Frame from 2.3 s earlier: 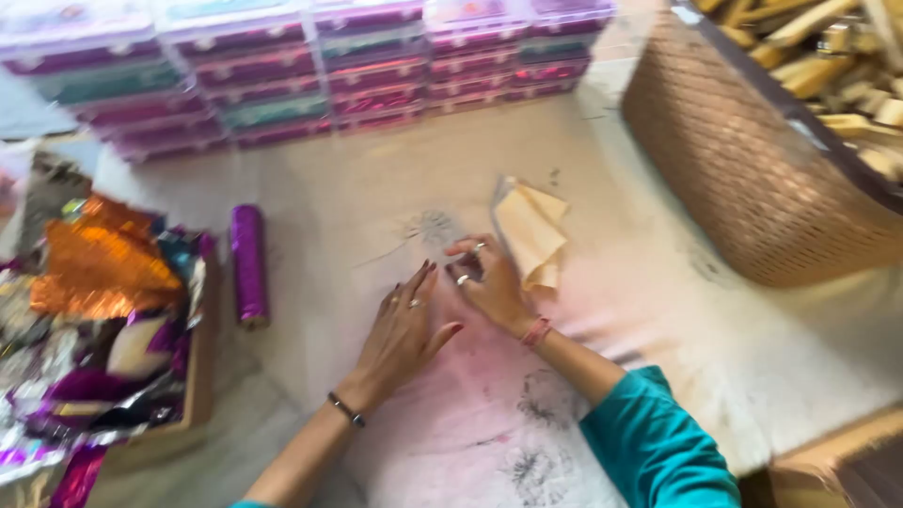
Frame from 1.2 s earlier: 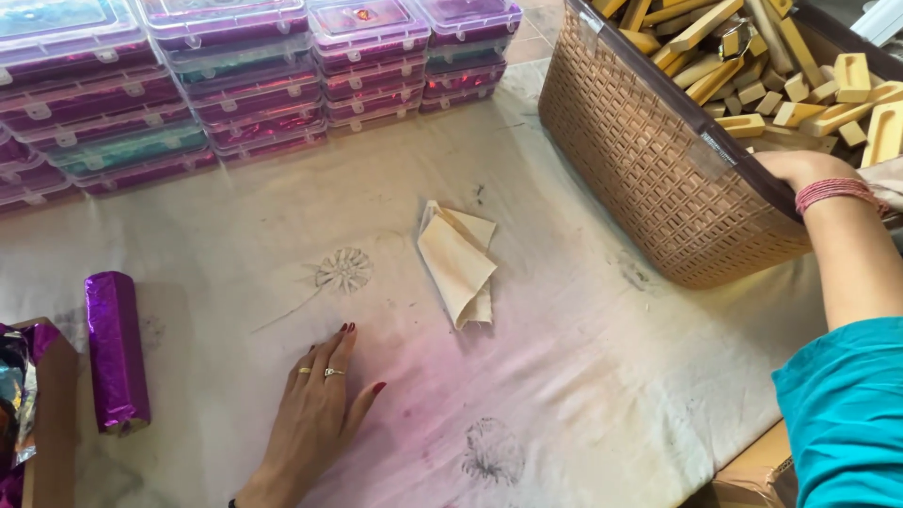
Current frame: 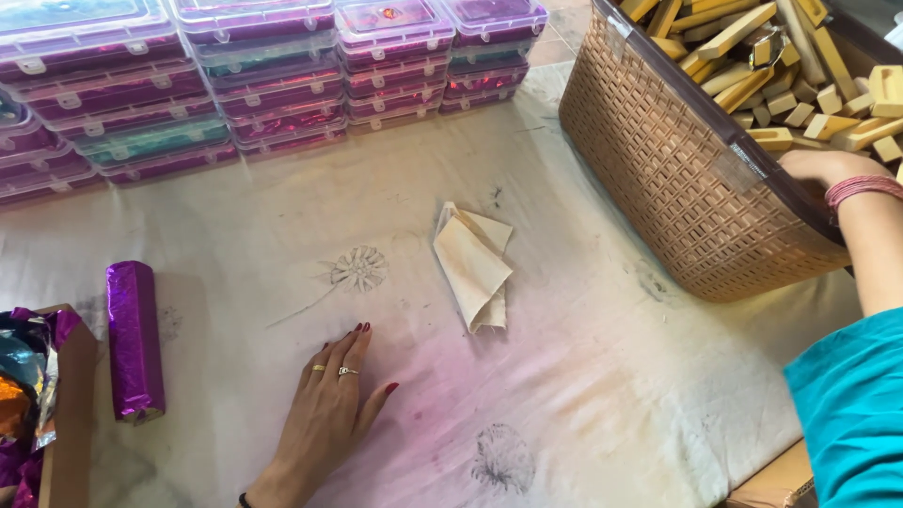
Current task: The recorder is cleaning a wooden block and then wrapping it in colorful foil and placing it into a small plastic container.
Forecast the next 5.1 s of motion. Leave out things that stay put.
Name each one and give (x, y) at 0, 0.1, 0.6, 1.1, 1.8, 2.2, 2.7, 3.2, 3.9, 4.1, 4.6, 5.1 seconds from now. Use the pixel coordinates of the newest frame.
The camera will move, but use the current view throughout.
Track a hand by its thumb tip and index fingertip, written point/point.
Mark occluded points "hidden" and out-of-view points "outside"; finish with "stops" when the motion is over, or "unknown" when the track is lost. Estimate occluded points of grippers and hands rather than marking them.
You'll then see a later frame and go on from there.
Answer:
cream wiping cloth: (473, 265) (473, 265) (473, 265) (473, 265) (473, 265) (473, 265) (473, 265) (455, 246) (380, 318) (396, 301) (398, 291) (390, 300)
slotted wooden block: hidden hidden hidden (837, 44) (391, 336) (379, 337) (380, 342) (380, 339) (361, 351) (368, 344) stops
slotted wooden block: hidden hidden hidden outside (421, 362) (541, 235) (544, 248) (547, 260) stops
left hand: (390, 386)/(360, 329) (389, 383)/(360, 328) (389, 385)/(358, 329) (386, 392)/(348, 334) (393, 415)/(358, 347) (359, 384)/(347, 340) (353, 381)/(346, 336) (359, 379)/(347, 335) (354, 378)/(332, 344) (353, 374)/(330, 351) (353, 369)/(335, 348) (350, 364)/(322, 326)
right hand: (779, 166)/(776, 176) (771, 171)/(770, 181) (747, 150)/(754, 186) (883, 109)/(878, 113) (420, 293)/(419, 301) (505, 232)/(510, 234) (510, 244)/(522, 224) (446, 270)/(452, 256) (393, 349)/(380, 328) (412, 329)/(401, 307) (419, 319)/(404, 292) (404, 333)/(385, 301)

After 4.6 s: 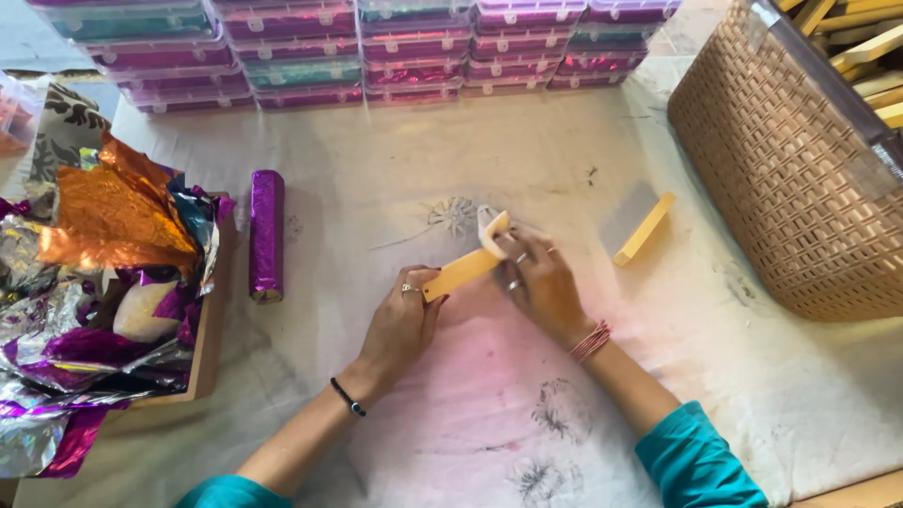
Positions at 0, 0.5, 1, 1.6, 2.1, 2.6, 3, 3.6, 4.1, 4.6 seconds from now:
cream wiping cloth: (495, 233) (485, 242) (497, 240) (484, 246) (465, 239) (467, 257) (469, 252) (484, 236) (499, 231) (500, 234)
left hand: (443, 296)/(430, 274) (439, 293)/(419, 255) (447, 299)/(433, 278) (438, 289)/(426, 253) (439, 287)/(436, 269) (443, 292)/(424, 260) (442, 293)/(428, 258) (445, 300)/(436, 262) (446, 302)/(447, 265) (447, 303)/(444, 264)
right hand: (507, 265)/(498, 237) (491, 274)/(481, 242) (513, 273)/(500, 240) (498, 275)/(488, 247) (487, 274)/(468, 241) (471, 297)/(457, 268) (473, 287)/(461, 262) (490, 273)/(483, 252) (498, 269)/(494, 250) (491, 271)/(488, 252)

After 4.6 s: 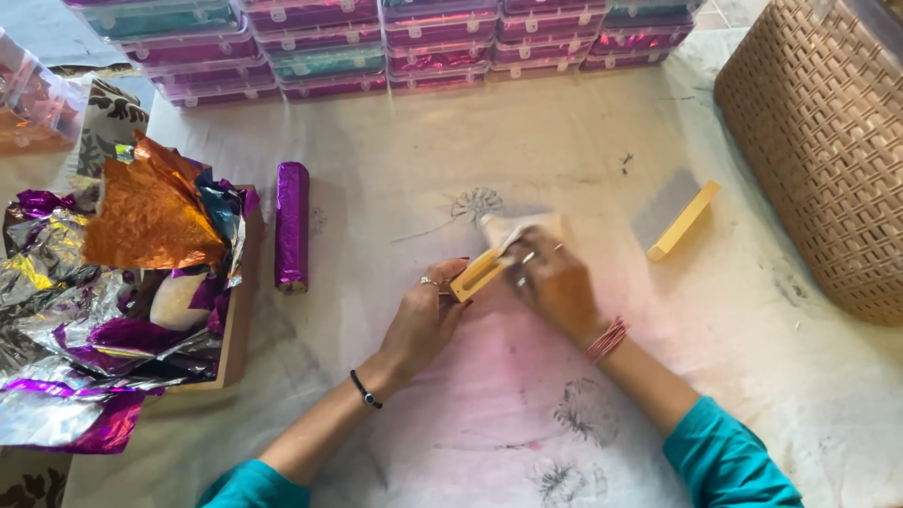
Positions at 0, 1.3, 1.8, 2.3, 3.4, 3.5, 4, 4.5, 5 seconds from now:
cream wiping cloth: (518, 233) (519, 227) (510, 240) (491, 252) (491, 237) (499, 232) (502, 233) (494, 236) (468, 253)
right hand: (512, 269)/(510, 249) (518, 262)/(514, 244) (504, 279)/(501, 257) (499, 294)/(485, 272) (513, 267)/(497, 238) (525, 253)/(511, 229) (517, 260)/(507, 231) (513, 275)/(500, 238) (489, 293)/(475, 269)

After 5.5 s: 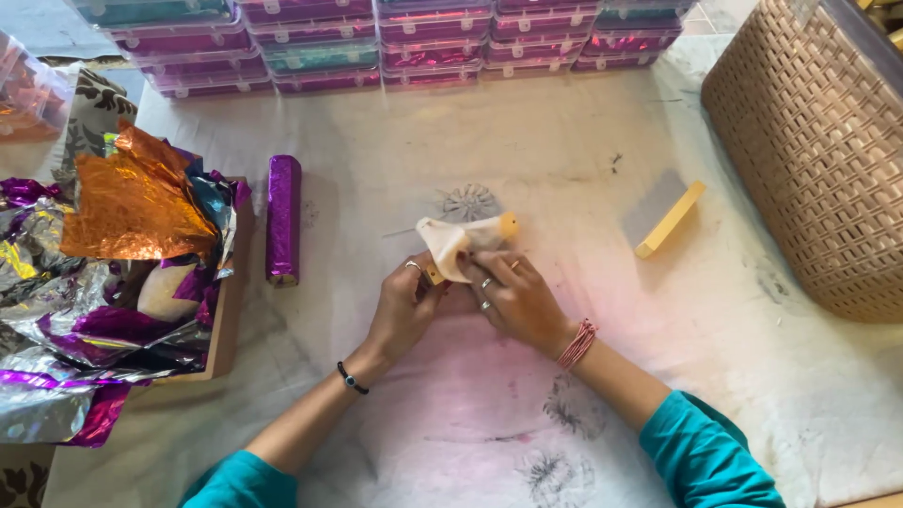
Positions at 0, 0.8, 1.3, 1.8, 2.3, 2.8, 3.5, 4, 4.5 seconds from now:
cream wiping cloth: (454, 246) (484, 242) (482, 242) (470, 253) (462, 260) (514, 217) (499, 238) (489, 269) (451, 285)
slotted wooden block: (470, 251) (475, 256) (475, 258) (481, 254) (484, 249) (475, 248) (476, 274) (425, 260) (438, 265)
left hand: (447, 283)/(447, 247) (447, 288)/(441, 236) (450, 293)/(448, 242) (455, 294)/(451, 244) (454, 291)/(447, 241) (443, 280)/(445, 253) (475, 309)/(472, 282) (421, 260)/(419, 244) (413, 257)/(450, 277)
right hand: (481, 282)/(469, 255) (489, 276)/(472, 244) (481, 277)/(471, 247) (469, 294)/(456, 263) (473, 289)/(458, 256) (525, 235)/(519, 218) (524, 236)/(507, 233) (485, 273)/(495, 266) (479, 309)/(469, 284)

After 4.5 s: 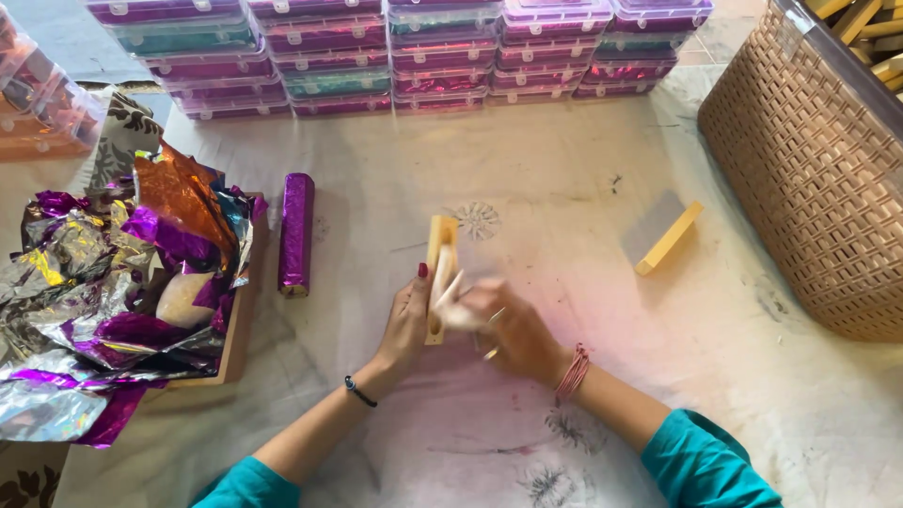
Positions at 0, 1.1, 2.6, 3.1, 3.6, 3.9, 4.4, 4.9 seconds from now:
cream wiping cloth: (454, 298) (489, 268) (485, 301) (459, 319) (442, 333) (476, 291) (501, 288) (522, 281)
slotted wooden block: (442, 278) (461, 292) (484, 306) (493, 277) (498, 277) (496, 252) (452, 305) (462, 305)
left hand: (418, 270)/(454, 290) (461, 293)/(472, 302) (471, 305)/(480, 338) (469, 317)/(482, 324) (448, 305)/(477, 299) (411, 278)/(429, 270) (468, 308)/(465, 285) (475, 320)/(477, 290)
right hand: (481, 321)/(472, 296) (498, 296)/(486, 287) (510, 289)/(488, 278) (505, 294)/(487, 286) (463, 333)/(459, 304) (483, 296)/(488, 275) (530, 258)/(500, 282) (522, 260)/(500, 275)

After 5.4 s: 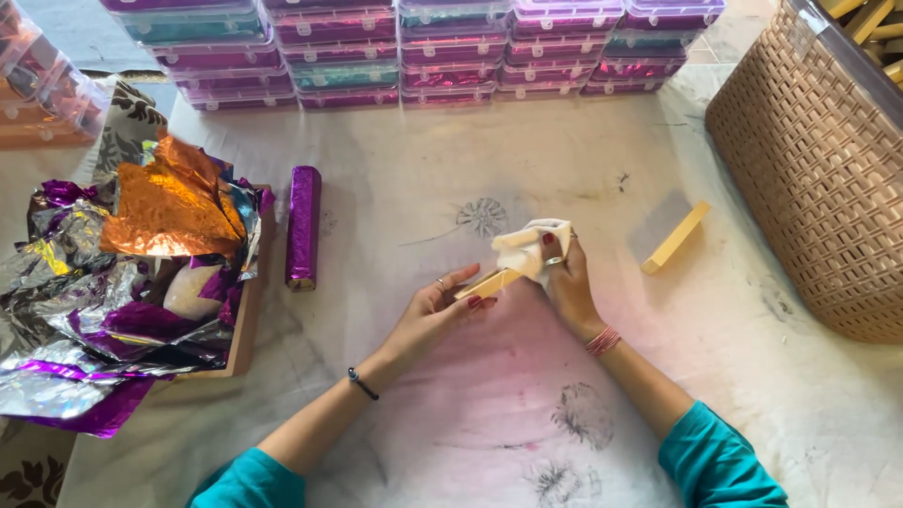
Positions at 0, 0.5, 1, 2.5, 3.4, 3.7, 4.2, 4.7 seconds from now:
cream wiping cloth: (529, 248) (497, 261) (503, 256) (635, 231) (483, 277) (517, 249) (516, 245) (527, 242)
slotted wooden block: (491, 284) (483, 283) (483, 283) (408, 214) (400, 218) stops
slotted wooden block: (676, 237) (676, 237) (676, 237) (658, 221) (490, 272) (479, 273) stops
left hand: (471, 300)/(477, 265) (472, 305)/(449, 250) (471, 308)/(457, 252) (419, 266)/(399, 216) (464, 297)/(454, 254) (457, 303)/(453, 244) (460, 295)/(433, 250) (461, 296)/(445, 271)
right hand: (550, 235)/(534, 229) (501, 285)/(497, 276) (506, 279)/(502, 264) (642, 222)/(663, 212) (485, 298)/(483, 272) (536, 271)/(513, 234) (535, 274)/(512, 234) (534, 265)/(526, 232)

